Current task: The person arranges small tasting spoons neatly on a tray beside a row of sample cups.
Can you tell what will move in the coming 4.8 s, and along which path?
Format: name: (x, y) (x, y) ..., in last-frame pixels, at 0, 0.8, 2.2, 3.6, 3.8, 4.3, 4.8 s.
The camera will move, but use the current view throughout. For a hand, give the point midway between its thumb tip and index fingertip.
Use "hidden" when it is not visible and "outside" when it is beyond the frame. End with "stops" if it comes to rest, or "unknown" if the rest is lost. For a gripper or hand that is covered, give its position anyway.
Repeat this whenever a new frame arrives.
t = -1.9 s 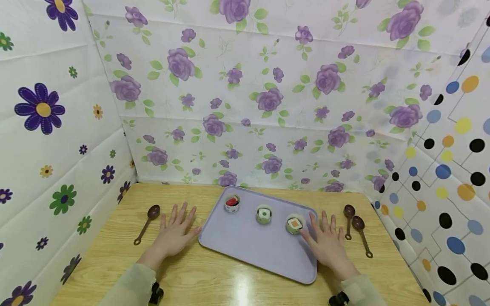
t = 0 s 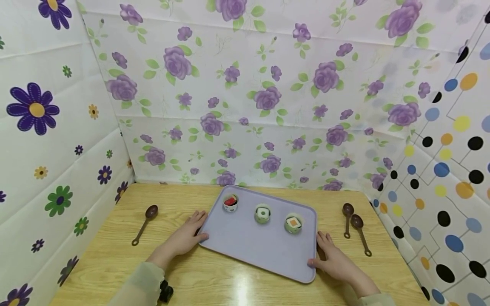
left hand: (206, 222) (204, 223) (207, 229) (208, 233) stops
right hand: (307, 244) (304, 244) (306, 246) (305, 230) stops

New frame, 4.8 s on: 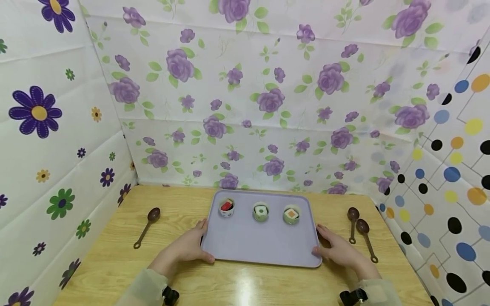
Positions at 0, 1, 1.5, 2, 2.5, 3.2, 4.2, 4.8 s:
right hand: (310, 234) (349, 226) (364, 230) (369, 235) (365, 238) (360, 242) stops

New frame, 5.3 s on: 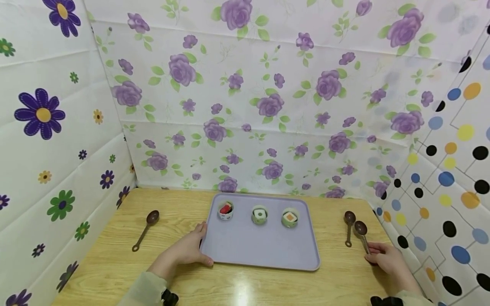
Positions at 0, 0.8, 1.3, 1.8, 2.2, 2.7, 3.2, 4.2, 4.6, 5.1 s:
small brown spoon: (364, 241) (368, 240) (370, 240) (374, 240) (374, 239) (362, 234) (347, 231) (325, 226) (320, 225) (314, 223)
right hand: (359, 246) (361, 246) (363, 246) (365, 245) (364, 244) (352, 238) (338, 235) (318, 232) (314, 231) (308, 229)

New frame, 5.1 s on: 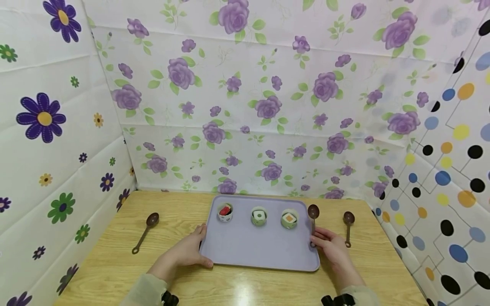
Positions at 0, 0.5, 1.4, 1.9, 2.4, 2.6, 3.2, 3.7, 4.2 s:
small brown spoon: (313, 224) (311, 222) (306, 220) (302, 221) stops
right hand: (308, 230) (305, 228) (301, 225) (299, 226) (298, 227) (297, 227) (296, 230) (297, 229) (303, 226)

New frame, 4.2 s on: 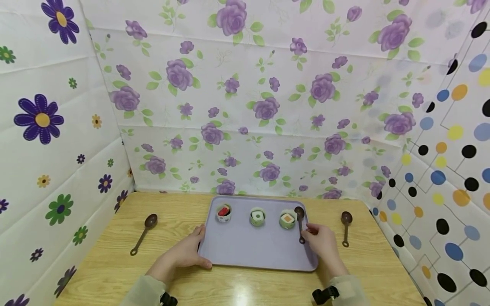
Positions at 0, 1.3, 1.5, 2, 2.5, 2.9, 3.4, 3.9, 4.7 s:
right hand: (301, 226) (350, 224) (351, 225) (343, 226) (340, 228) stops

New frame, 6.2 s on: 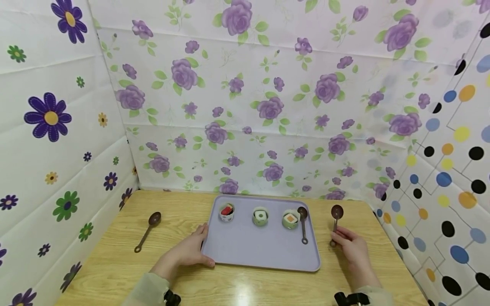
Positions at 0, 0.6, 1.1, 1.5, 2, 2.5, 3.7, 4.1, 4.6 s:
small brown spoon: (335, 224) (317, 218) (300, 219) (287, 221) (276, 222) stops
right hand: (328, 228) (311, 223) (295, 224) (283, 226) (272, 226) stops

